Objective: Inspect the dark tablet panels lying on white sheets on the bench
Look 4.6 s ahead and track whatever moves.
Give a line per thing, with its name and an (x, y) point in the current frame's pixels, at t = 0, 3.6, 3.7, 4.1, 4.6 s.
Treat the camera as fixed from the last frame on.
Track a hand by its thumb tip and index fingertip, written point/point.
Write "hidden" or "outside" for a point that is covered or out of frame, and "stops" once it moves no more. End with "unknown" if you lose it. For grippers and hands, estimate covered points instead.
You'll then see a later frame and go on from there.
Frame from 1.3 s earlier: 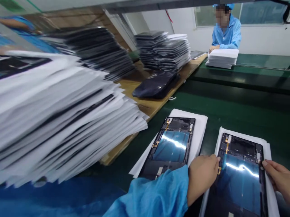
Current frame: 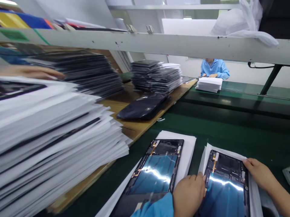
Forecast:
dark tablet panel: (225, 192) (225, 206) (224, 204) (221, 204) (216, 194)
left hand: (201, 178)/(201, 181) (207, 171)/(204, 183) (207, 170)/(204, 182) (202, 168)/(202, 180) (192, 160)/(192, 164)
right hand: (245, 159)/(243, 166) (248, 175)/(248, 178) (248, 175)/(248, 177) (247, 176)/(249, 178) (264, 182)/(247, 176)

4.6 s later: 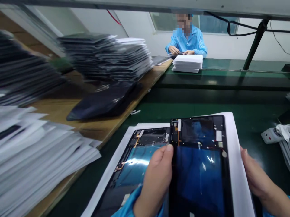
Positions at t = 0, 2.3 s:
dark tablet panel: (200, 172) (134, 173)
white foam sheet: (208, 171) (137, 174)
left hand: (171, 148)/(174, 151) (191, 168)/(190, 166)
right hand: (243, 150)/(230, 147) (236, 159)/(241, 156)

